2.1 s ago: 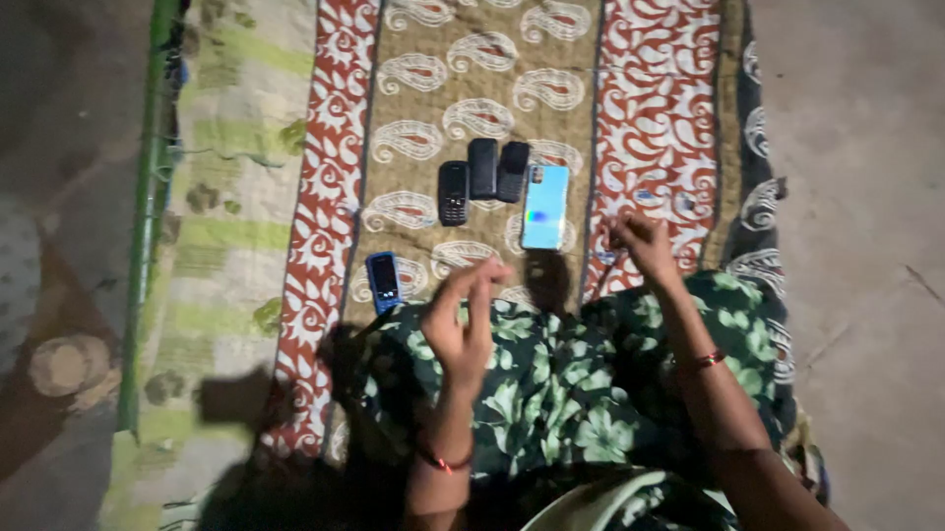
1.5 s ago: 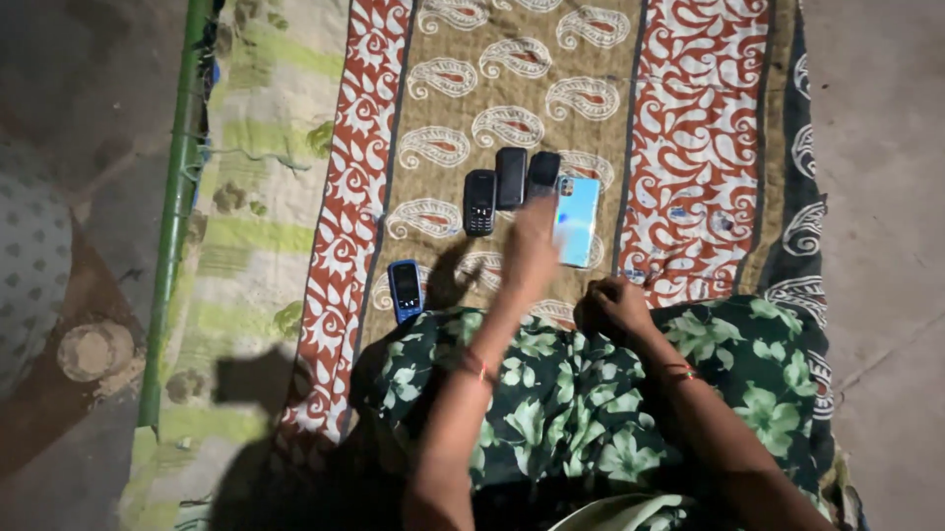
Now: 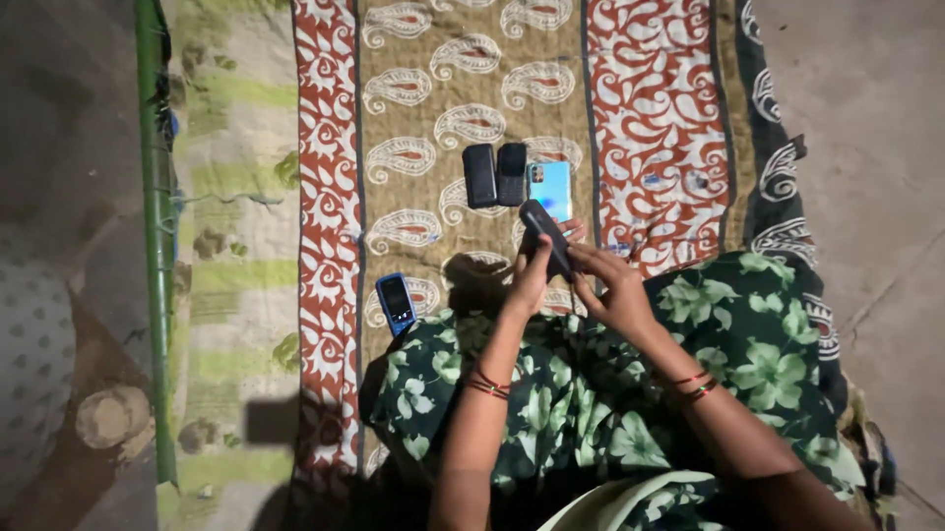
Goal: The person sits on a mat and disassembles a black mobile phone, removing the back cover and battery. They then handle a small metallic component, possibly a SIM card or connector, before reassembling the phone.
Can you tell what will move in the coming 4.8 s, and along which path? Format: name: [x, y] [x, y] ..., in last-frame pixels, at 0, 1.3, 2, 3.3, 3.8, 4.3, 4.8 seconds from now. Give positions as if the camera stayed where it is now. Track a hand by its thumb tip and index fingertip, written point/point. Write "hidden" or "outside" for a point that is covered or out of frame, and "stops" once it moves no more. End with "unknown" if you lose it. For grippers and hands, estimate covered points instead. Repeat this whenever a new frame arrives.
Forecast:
black keypad phone: [546, 239] [558, 230] [555, 240] [564, 242] [571, 250] [575, 252] [579, 260]
left hand: [542, 239]/[556, 222] [581, 259]/[556, 221] [541, 231]/[575, 243] [578, 267]/[565, 218] [567, 259]/[573, 233] [577, 265]/[575, 237] [591, 278]/[579, 236]
right hand: [576, 276]/[572, 250] [589, 289]/[585, 232] [587, 267]/[581, 242] [606, 256]/[595, 235] [598, 269]/[589, 230] [593, 270]/[583, 224] [603, 266]/[598, 234]

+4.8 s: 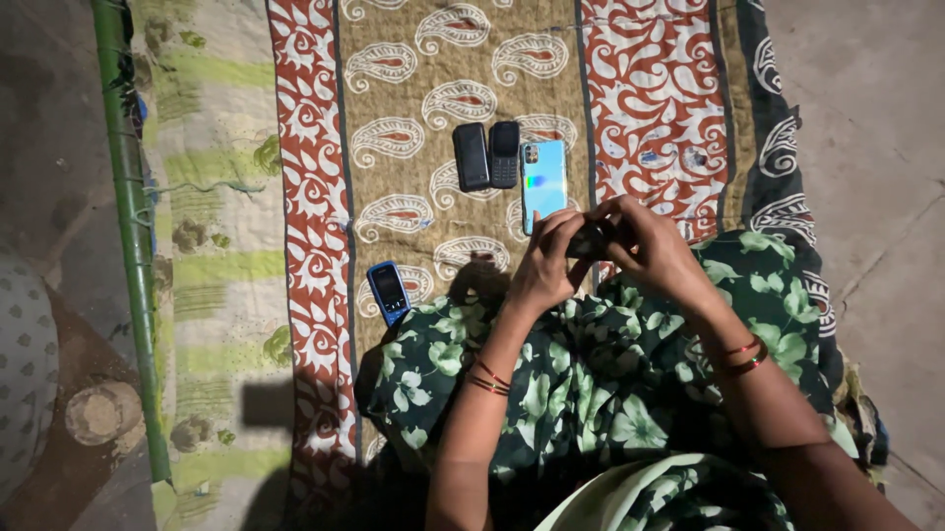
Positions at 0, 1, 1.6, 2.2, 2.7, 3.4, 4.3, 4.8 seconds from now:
black keypad phone: [582, 240] [532, 212] [518, 206] [539, 210] [548, 206] [555, 208] [561, 209] [563, 213]
black back cover with logo: hidden [616, 226] [560, 252] [460, 278] stops
left hand: [593, 257]/[582, 214] [511, 213]/[527, 172] [501, 210]/[516, 171] [532, 210]/[532, 182] [567, 221]/[545, 177] [537, 202]/[576, 191] [580, 231]/[572, 194] [590, 242]/[568, 191]
right hand: [607, 247]/[602, 212] [656, 217]/[639, 193] [594, 248]/[580, 237] [529, 272]/[523, 251] [574, 243]/[572, 216] [594, 239]/[588, 219] [596, 260]/[586, 217] [596, 267]/[587, 213]

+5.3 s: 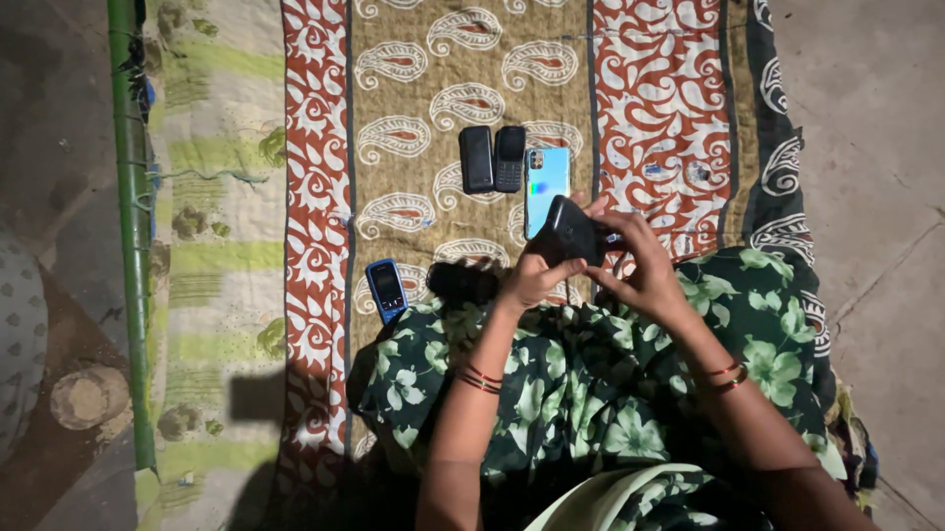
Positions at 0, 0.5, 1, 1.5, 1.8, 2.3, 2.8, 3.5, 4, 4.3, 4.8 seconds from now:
black keypad phone: [573, 232] [571, 237] [559, 221] [593, 216] [601, 217] [585, 225] [591, 224] [581, 233] [571, 230] [560, 231] [557, 229]
left hand: [587, 263]/[579, 194] [574, 243]/[560, 199] [545, 216]/[550, 203] [579, 249]/[579, 228] [583, 261]/[586, 244] [576, 268]/[574, 230] [584, 271]/[580, 243] [561, 252]/[563, 214] [554, 230]/[575, 208] [545, 225]/[555, 198] [560, 234]/[545, 195]
right hand: [589, 272]/[596, 218] [586, 262]/[596, 230] [601, 237]/[579, 235] [607, 223]/[591, 225] [600, 230]/[588, 226] [587, 248]/[581, 230] [594, 241]/[581, 234] [591, 252]/[577, 244] [601, 237]/[577, 237] [593, 242]/[581, 245] [588, 275]/[581, 234]

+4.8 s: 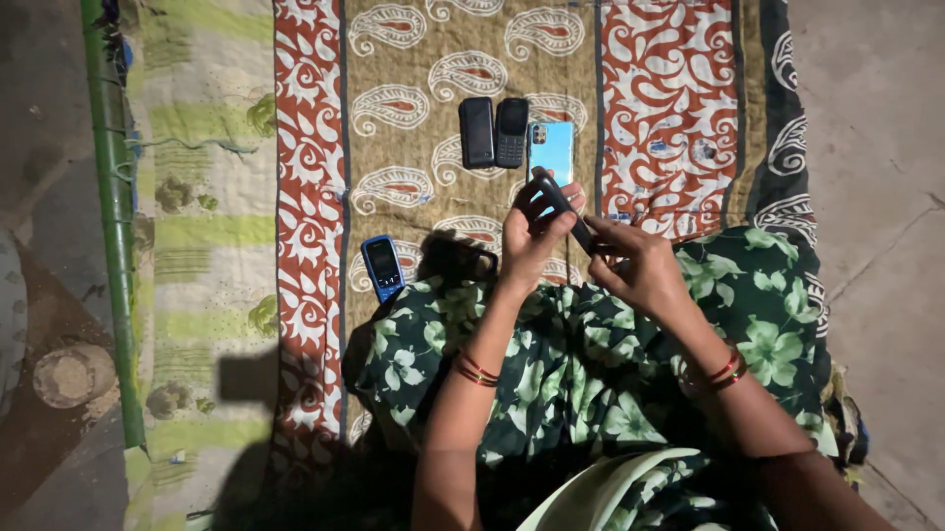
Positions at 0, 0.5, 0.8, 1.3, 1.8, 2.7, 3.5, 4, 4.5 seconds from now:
black keypad phone: [564, 211] [571, 213] [582, 210] [584, 213] [577, 219] [575, 210] [585, 217] [585, 226] [578, 230]
left hand: [567, 216]/[552, 175] [579, 222]/[563, 180] [594, 240]/[581, 192] [596, 247]/[585, 195] [589, 246]/[581, 195] [584, 249]/[588, 195] [597, 252]/[590, 199] [603, 264]/[599, 203] [577, 244]/[584, 218]
right hand: [595, 259]/[590, 217] [597, 257]/[594, 217] [597, 266]/[595, 209] [600, 260]/[608, 202] [604, 271]/[604, 203] [594, 262]/[600, 199] [597, 243]/[605, 182] [600, 241]/[607, 191] [603, 240]/[609, 180]

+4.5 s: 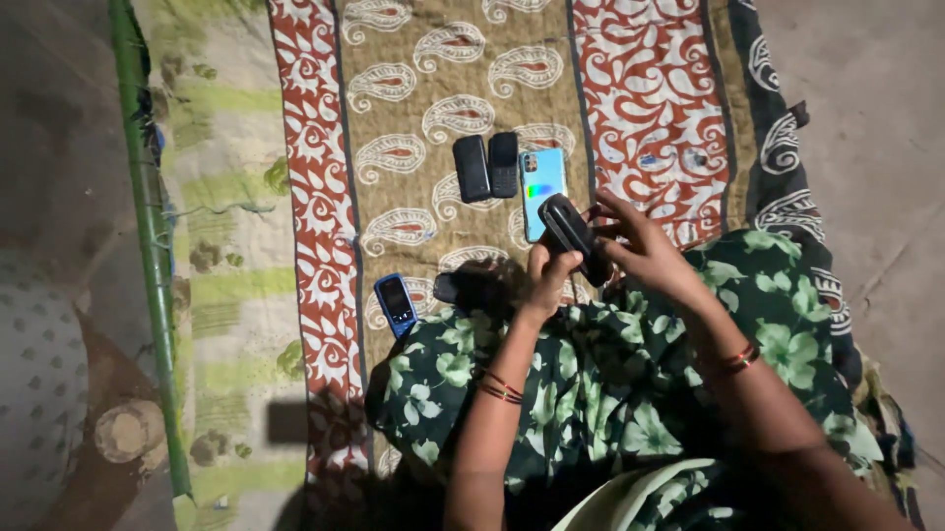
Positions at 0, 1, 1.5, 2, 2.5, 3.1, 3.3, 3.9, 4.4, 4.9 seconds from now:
black keypad phone: [570, 240] [538, 221] [556, 218] [580, 208] [575, 214] [564, 220] [570, 218] [598, 209] [593, 213] [605, 231]
black back cover with gray inside: [582, 236] [624, 204] [613, 192] stops
black phone battery: hidden [547, 239] [563, 236] [586, 226] [586, 234] [577, 239] [581, 236] [517, 236] [543, 235] [543, 234]
left hand: [572, 253]/[577, 228] [538, 219]/[534, 202] [551, 223]/[537, 197] [602, 254]/[588, 211] [597, 267]/[587, 207] [588, 270]/[587, 207] [591, 261]/[582, 215] [508, 224]/[514, 229] [548, 237]/[557, 239] [560, 249]/[559, 230]
right hand: [594, 247]/[592, 190] [623, 227]/[625, 200] [597, 226]/[566, 212] [613, 221]/[592, 206] [604, 224]/[582, 207] [594, 231]/[573, 216] [601, 228]/[579, 213] [642, 204]/[595, 201] [646, 206]/[591, 200] [602, 242]/[600, 220]

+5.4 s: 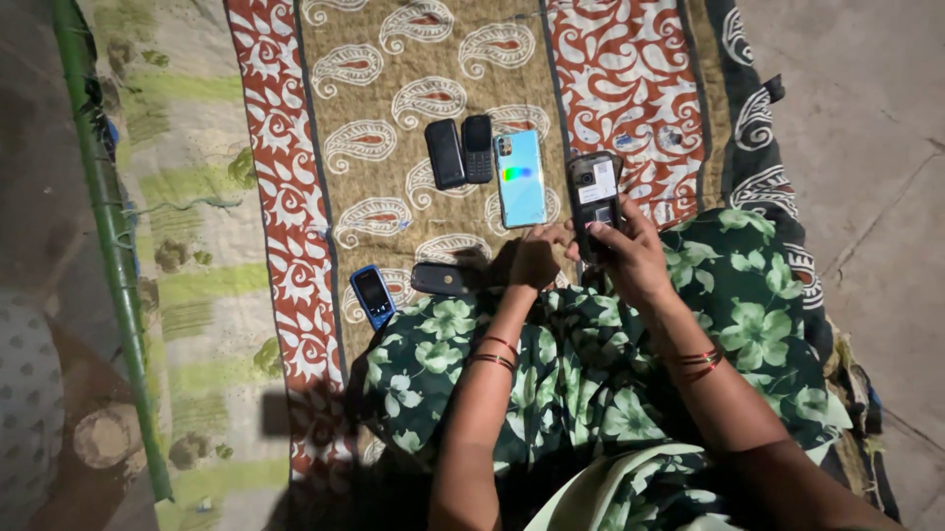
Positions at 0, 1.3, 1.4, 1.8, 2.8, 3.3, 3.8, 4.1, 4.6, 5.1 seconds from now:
black keypad phone: [596, 205] [504, 196] [501, 196] [526, 201] [538, 200] stops
left hand: [555, 251]/[563, 242] [500, 204]/[493, 196] [499, 206]/[490, 194] [528, 217]/[516, 193] [538, 215]/[504, 188] [537, 210]/[512, 186] [544, 222]/[513, 193] [540, 219]/[512, 194] [543, 224]/[519, 194] [540, 217]/[519, 196]
right hand: [598, 223]/[591, 200] [538, 281]/[538, 248] [547, 268]/[551, 231] [564, 210]/[567, 185] [556, 227]/[555, 195] [558, 225]/[556, 194] [559, 227]/[558, 196] stops

